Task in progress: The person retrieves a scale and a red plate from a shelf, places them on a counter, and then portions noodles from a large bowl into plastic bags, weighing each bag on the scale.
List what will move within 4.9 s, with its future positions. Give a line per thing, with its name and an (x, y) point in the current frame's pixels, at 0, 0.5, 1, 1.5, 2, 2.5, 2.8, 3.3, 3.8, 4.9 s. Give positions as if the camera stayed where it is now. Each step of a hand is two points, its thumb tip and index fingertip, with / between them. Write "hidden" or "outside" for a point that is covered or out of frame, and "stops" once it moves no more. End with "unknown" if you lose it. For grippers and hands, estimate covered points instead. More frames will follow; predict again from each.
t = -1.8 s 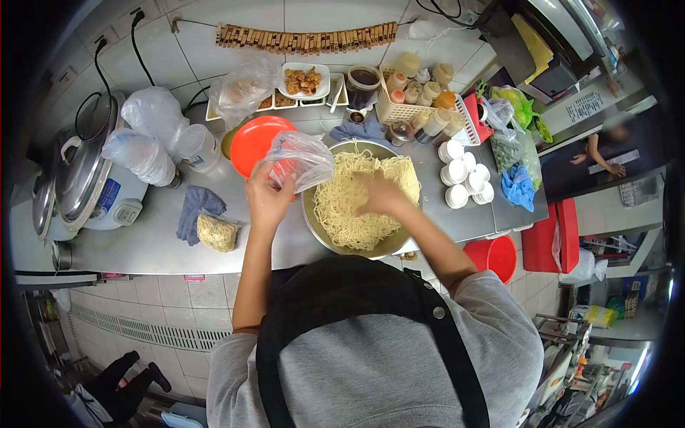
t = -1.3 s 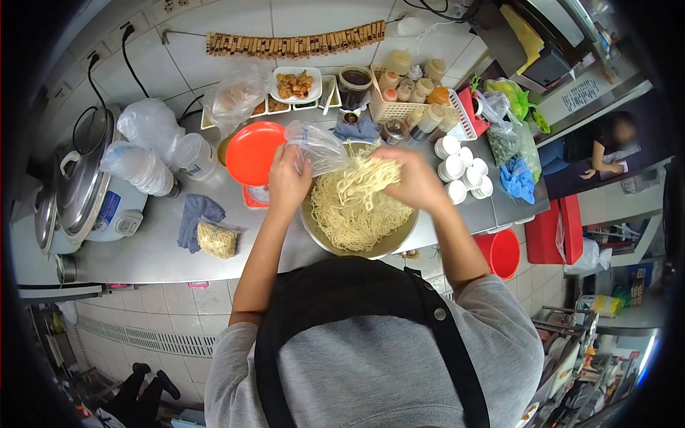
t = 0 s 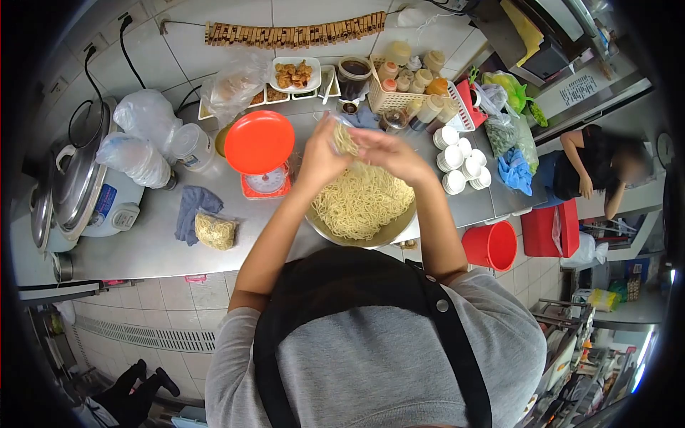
clear plastic noodle bag: (342, 139) (315, 126) (300, 102) (310, 115) (309, 120) (328, 102) (358, 152) (331, 152) (356, 138) (245, 143)
handful of yellow noodles: (345, 142) (342, 191) (359, 167) (343, 183) (364, 151) (426, 76) (367, 149) (334, 151) (357, 146) hidden
left hand: (350, 154)/(335, 117) (323, 134)/(305, 106) (313, 110)/(289, 77) (321, 124)/(298, 93) (322, 126)/(296, 96) (341, 112)/(315, 77) (358, 163)/(355, 129) (359, 177)/(375, 147) (353, 149)/(346, 112) (237, 123)/(239, 93)
right hand: (364, 149)/(354, 133) (348, 203)/(342, 181) (377, 168)/(375, 147) (343, 187)/(349, 171) (377, 148)/(370, 128) (432, 60)/(423, 36) (366, 138)/(361, 125) (350, 164)/(349, 153) (360, 152)/(362, 122) (246, 121)/(242, 120)

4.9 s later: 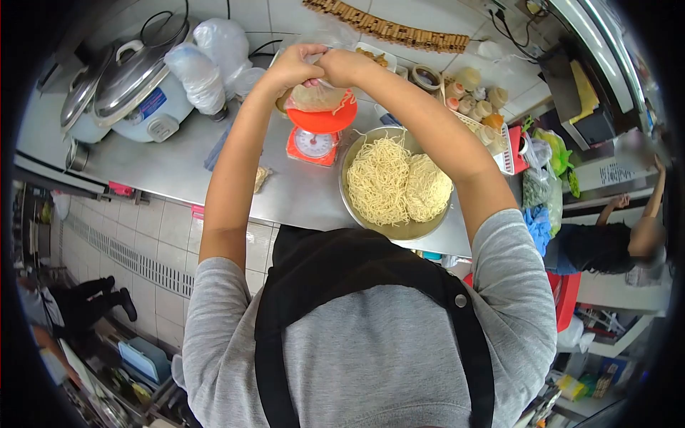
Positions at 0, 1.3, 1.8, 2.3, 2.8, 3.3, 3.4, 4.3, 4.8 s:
left hand: (320, 73)/(328, 51) (331, 85)/(325, 72) (323, 85)/(317, 75) (313, 88)/(313, 70) (312, 91)/(310, 72) (316, 81)/(311, 69) (317, 80)/(313, 71) (314, 81)/(312, 71) (303, 81)/(305, 67)
right hand: (324, 78)/(319, 77) (340, 54)/(338, 53) outside (382, 143)/(385, 133) (384, 159)/(388, 159) (319, 76)/(326, 72) (319, 63)/(326, 62) (371, 100)/(374, 90) (327, 99)/(340, 68)

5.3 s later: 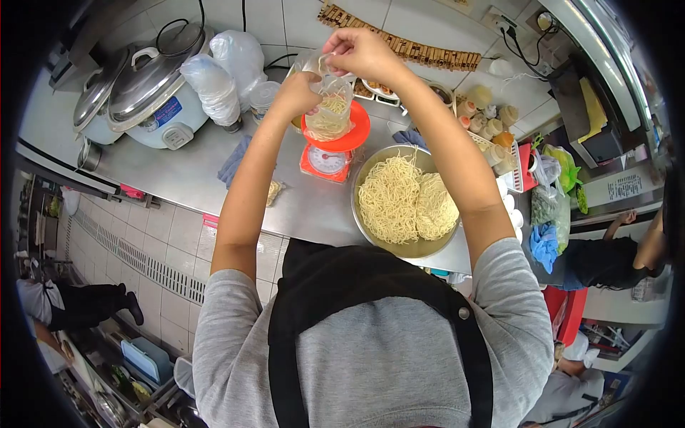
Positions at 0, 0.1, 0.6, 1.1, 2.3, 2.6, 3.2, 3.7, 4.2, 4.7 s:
clear plastic noodle bag: (330, 110) (329, 110) (324, 109) (315, 173) (312, 210) (306, 216) (294, 188) (302, 162) stops
clear plastic noodle bag: hidden hidden hidden hidden hidden hidden hidden (205, 70) (205, 60) (363, 162)
left hand: (316, 98)/(317, 82) (313, 99)/(316, 81) (284, 84)/(284, 80) (285, 159)/(286, 153) (309, 194)/(314, 206) (301, 200)/(313, 206) (303, 172)/(294, 173) (226, 77)/(199, 71) (178, 30)/(177, 29) (341, 182)/(345, 177)
right hand: (329, 62)/(327, 55) (325, 71)/(323, 65) (355, 91)/(363, 80) (343, 174)/(347, 165) (316, 242)/(301, 229) (309, 225)/(311, 213) (315, 207)/(327, 195) (329, 218)/(335, 206) (341, 179)/(355, 158) (364, 190)/(376, 193)

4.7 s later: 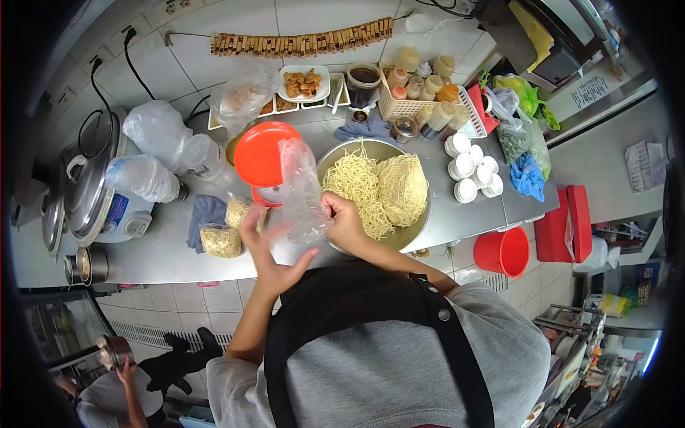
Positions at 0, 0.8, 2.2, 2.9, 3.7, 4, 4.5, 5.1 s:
clear plastic noodle bag: (302, 193) (213, 229) (222, 215) (223, 217) (227, 214) (235, 206) (267, 187) (307, 164)
handful of yellow noodles: hidden (352, 189) (372, 176) (381, 167) (357, 192) (410, 173) (486, 99) (351, 201)
left hand: (283, 231)/(285, 226) (215, 253)/(199, 234) (219, 236)/(202, 222) (220, 239)/(203, 224) (224, 234)/(206, 219) (230, 228)/(211, 212) unknown
right hand: (316, 217)/(328, 216) (346, 133)/(364, 135) (378, 176)/(381, 165) (390, 176)/(382, 147) (374, 203)/(363, 175) (409, 166)/(405, 139) (502, 88)/(510, 44) (349, 218)/(341, 191)

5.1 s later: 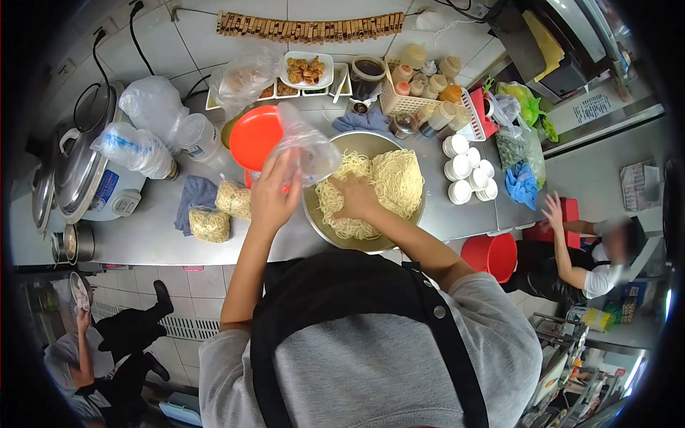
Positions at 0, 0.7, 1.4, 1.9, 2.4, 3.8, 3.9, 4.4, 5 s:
clear plastic noodle bag: (306, 150) (358, 109) (351, 170) (341, 140) (331, 135) (330, 137) (332, 137) (347, 133) (349, 133)
handful of yellow noodles: (345, 193) (364, 177) (348, 171) (340, 149) (350, 196) (344, 195) (347, 197) (372, 177) (390, 150)
left hand: (292, 171)/(286, 148) (340, 159)/(364, 131) (363, 197)/(369, 157) (345, 157)/(337, 119) (337, 154)/(327, 112) (335, 153)/(322, 113) (336, 155)/(323, 113) (350, 156)/(342, 110) (354, 148)/(345, 107)
right hand: (342, 210)/(336, 181) (363, 159)/(353, 151) (352, 178)/(352, 171) (357, 226)/(368, 210) (358, 220)/(369, 190) (357, 223)/(360, 201) (364, 217)/(362, 199) (399, 178)/(395, 170) (404, 135)/(400, 121)

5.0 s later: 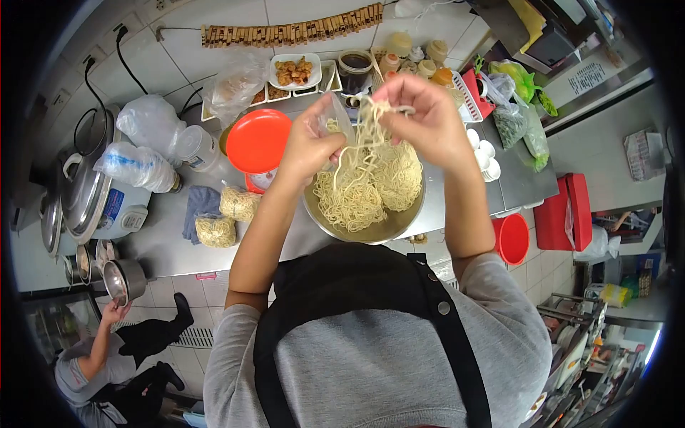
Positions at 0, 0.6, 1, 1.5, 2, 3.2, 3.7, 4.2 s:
clear plastic noodle bag: (335, 125) (316, 168) (329, 181) (332, 164) (329, 156) (291, 115) (257, 132) (254, 138)
handful of yellow noodles: (369, 134) (308, 147) (332, 187) (332, 163) (326, 149) (303, 121) (261, 133) (257, 140)
left hand: (340, 138)/(329, 100) (315, 163)/(318, 143) (325, 175)/(329, 141) (322, 171)/(322, 136) (318, 169)/(318, 134) (277, 120)/(273, 82) (241, 118)/(233, 93) (237, 122)/(223, 104)
right hand: (381, 117)/(376, 104) (312, 160)/(311, 154) (336, 179)/(326, 178) (346, 172)/(349, 155) (325, 134)/(330, 119) (349, 155)/(345, 156) (319, 93)/(321, 95) (282, 85)/(291, 86)

